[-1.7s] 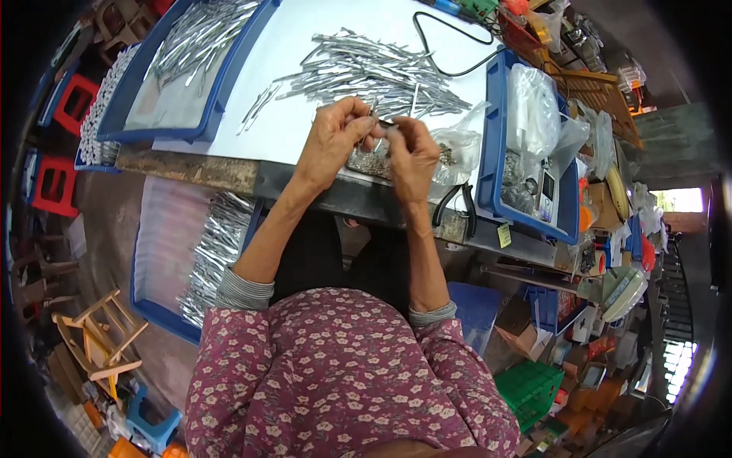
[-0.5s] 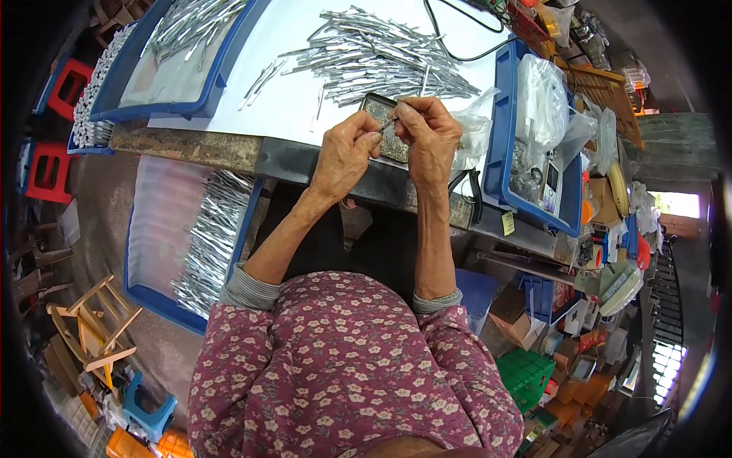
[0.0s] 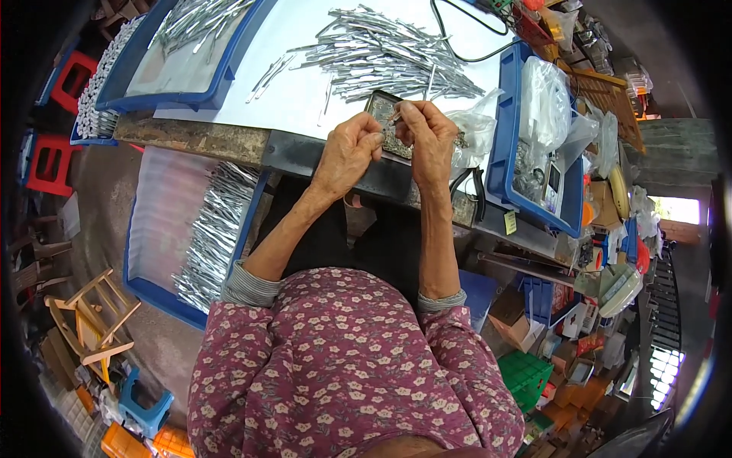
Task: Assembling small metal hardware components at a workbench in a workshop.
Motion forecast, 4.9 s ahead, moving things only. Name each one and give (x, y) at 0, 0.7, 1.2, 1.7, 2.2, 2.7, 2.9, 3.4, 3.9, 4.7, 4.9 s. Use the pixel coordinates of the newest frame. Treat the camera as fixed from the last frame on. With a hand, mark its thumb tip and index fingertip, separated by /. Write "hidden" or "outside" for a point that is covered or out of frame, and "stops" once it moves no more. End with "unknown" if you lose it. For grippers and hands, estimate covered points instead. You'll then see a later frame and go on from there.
thin silver metal strip: (388, 124) (390, 123) (365, 145) (327, 203) (329, 197) (329, 196) (331, 195) (358, 200) (375, 203) (373, 197) (375, 194)
left hand: (378, 137)/(380, 140) (386, 136)/(386, 145) (355, 157)/(359, 166) (324, 207)/(330, 211) (326, 201)/(329, 208) (327, 199)/(329, 208) (329, 199)/(331, 206) (351, 213)/(357, 204) (373, 211)/(376, 199) (369, 204)/(365, 205) (368, 201)/(367, 197)
right hand: (406, 107)/(400, 113) (407, 112)/(404, 122) (393, 121)/(388, 131) (418, 146)/(417, 145) (419, 158)/(420, 158) (402, 162)/(404, 160) (397, 165)/(399, 163) (409, 190)/(400, 193) (393, 188)/(386, 198) (387, 179)/(377, 192) (385, 177)/(376, 185)

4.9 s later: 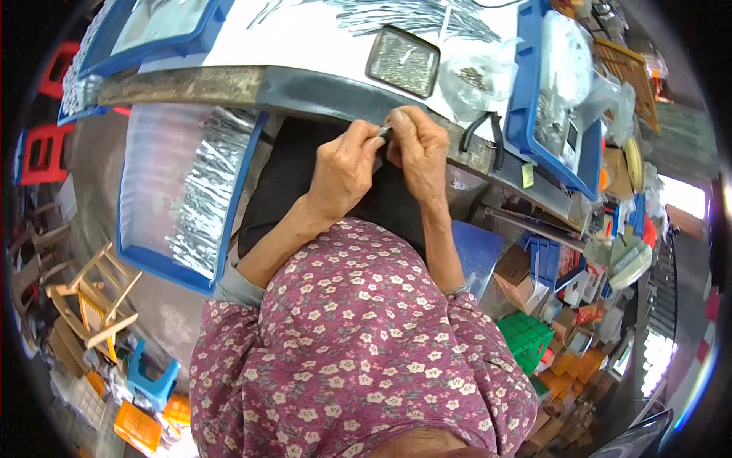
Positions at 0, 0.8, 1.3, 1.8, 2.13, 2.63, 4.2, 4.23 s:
black-handled pliers: (486, 128) (486, 128) (487, 128) (451, 139) (425, 118) (411, 132) (395, 88) (395, 86)
thin silver metal strip: (383, 132) (356, 95) (386, 103) (441, 107) (410, 117) (399, 113) (387, 92) (387, 91)
left hand: (376, 139)/(375, 135) (351, 106)/(353, 103) (381, 119)/(385, 110) (446, 128)/(455, 109) (435, 132)/(438, 115) (421, 133)/(404, 126) (383, 99)/(394, 90) (384, 100)/(394, 90)
right hand: (395, 113)/(384, 123) (496, 153)/(508, 135) (506, 151)/(512, 146) (468, 175)/(461, 157) (435, 172)/(424, 150) (393, 197)/(384, 140) (420, 128)/(429, 101) (420, 128)/(429, 100)

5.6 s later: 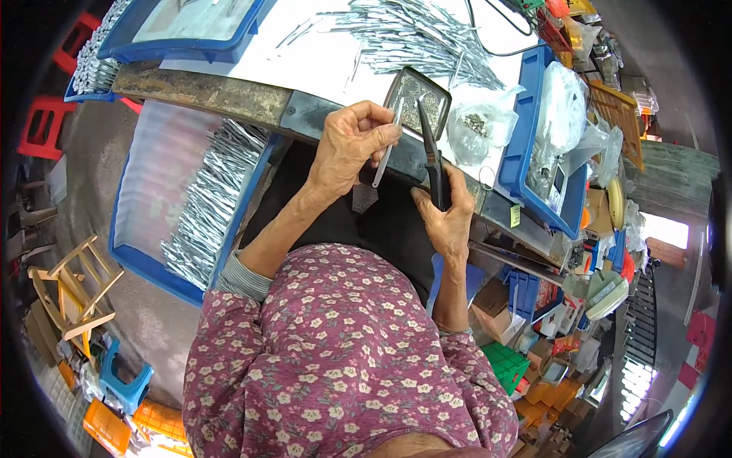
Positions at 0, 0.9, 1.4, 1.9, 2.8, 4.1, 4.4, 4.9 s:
black-handled pliers: (433, 160) (416, 181) (429, 198) (422, 210) (390, 207) (399, 190) (417, 167) (413, 164)
thin silver metal strip: (389, 143) (394, 150) (408, 166) (422, 182) hidden hidden (361, 61) (370, 114)
thin silver metal strip: (302, 32) (302, 32) hidden hidden hidden (304, 23) (361, 105) (378, 137)
left hand: (398, 128)/(397, 124) (393, 124)/(393, 126) (411, 150)/(418, 143) (404, 155)/(401, 152) (303, 28)/(303, 24) (298, 30)/(296, 24) (375, 68)/(382, 70) (382, 100)/(395, 100)
right hand: (419, 190)/(437, 170) (404, 204)/(425, 181) (425, 238)/(418, 222) (426, 246)/(402, 230) (388, 242)/(376, 231) (390, 237)/(384, 209) (398, 192)/(426, 163) (406, 181)/(436, 158)

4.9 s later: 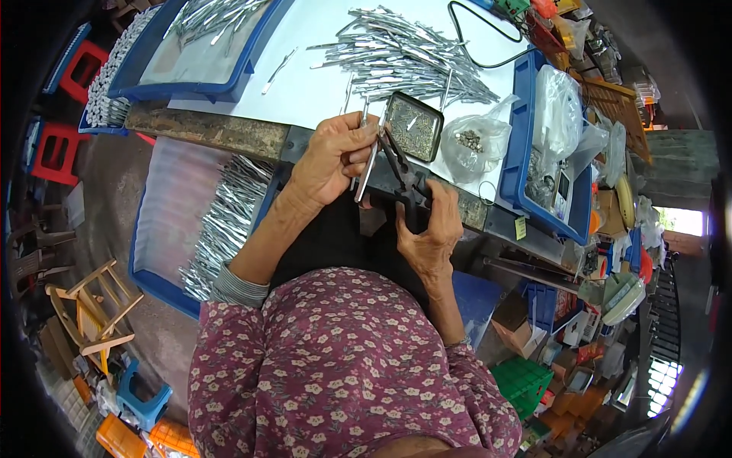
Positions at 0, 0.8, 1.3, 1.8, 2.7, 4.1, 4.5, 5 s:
black-handled pliers: (408, 187) (415, 213) (402, 203) (381, 215) (408, 189) (445, 262) (404, 247) (457, 223)
thin silver metal strip: (360, 143) hidden hidden hidden (349, 137) (382, 180) (259, 215) (216, 217)
thin silver metal strip: (369, 164) (402, 162) hidden hidden (356, 154) hidden hidden hidden
thin silver metal strip: (278, 71) (278, 71) (287, 56) (293, 46) (372, 163) (425, 245) (256, 210) (222, 219)
left hand: (370, 128)/(383, 126) (385, 155)/(401, 143) (292, 54)/(290, 51) (293, 59)/(283, 53) (371, 133)/(380, 131) (425, 226)/(416, 223) (252, 197)/(255, 195) (223, 212)/(218, 205)
right hand: (403, 203)/(429, 179) (412, 243)/(395, 212) (396, 237)/(390, 219) (376, 257)/(375, 236) (400, 208)/(427, 185) (451, 289)/(429, 269) (406, 280)/(399, 260) (444, 253)/(441, 236)

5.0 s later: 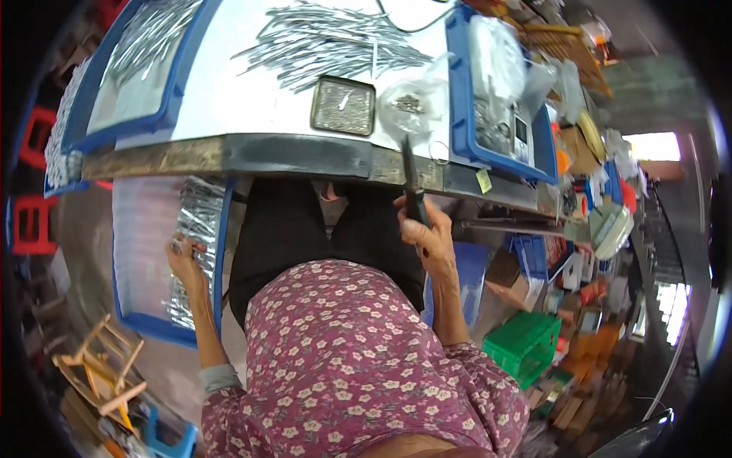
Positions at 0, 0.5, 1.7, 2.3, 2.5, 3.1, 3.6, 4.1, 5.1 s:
black-handled pliers: (413, 191) (456, 171) (444, 160) (442, 158) (444, 159) stops
left hand: (188, 239)/(183, 234) (194, 243)/(179, 237) (276, 96)/(275, 86) (266, 96)/(267, 79) (280, 92)/(288, 79) (319, 99)/(320, 89) (320, 102)/(322, 90) (323, 77)/(327, 70) (393, 70)/(389, 69)
right hand: (405, 224)/(401, 208) (443, 184)/(463, 179) (435, 168)/(461, 159) (432, 164)/(458, 153) (438, 167)/(457, 154) (356, 113)/(352, 105) (351, 113)/(349, 107) (357, 116)/(358, 100) (398, 142)/(406, 122)

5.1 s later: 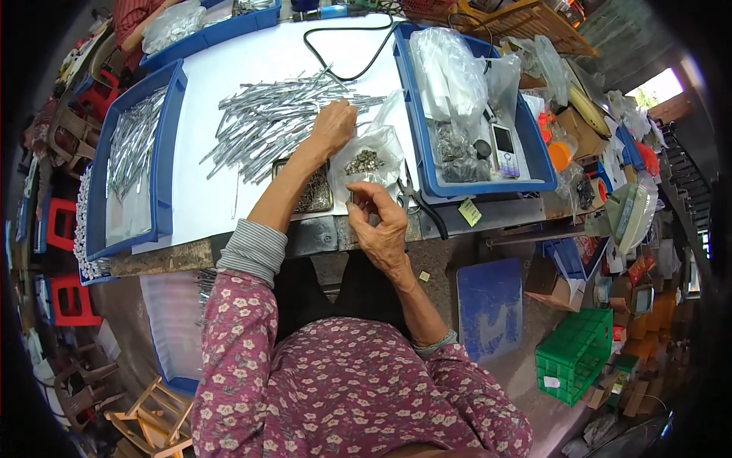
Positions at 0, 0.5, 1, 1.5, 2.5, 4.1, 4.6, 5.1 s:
thin silver metal strip: hidden hidden hidden (288, 172) (304, 212) (289, 267) stops
left hand: (350, 123)/(348, 123) (357, 125)/(353, 126) (343, 115)/(348, 106) (290, 175)/(298, 179) (302, 228)/(304, 224) (284, 279)/(292, 274) (283, 276)/(289, 280) (286, 270)/(291, 273)
right hand: (353, 207)/(352, 187) (367, 211)/(369, 194) (365, 213)/(366, 198) (334, 190)/(335, 183) (310, 185)/(311, 185) (325, 203)/(319, 209) (331, 210)/(326, 213) (312, 218)/(310, 221)

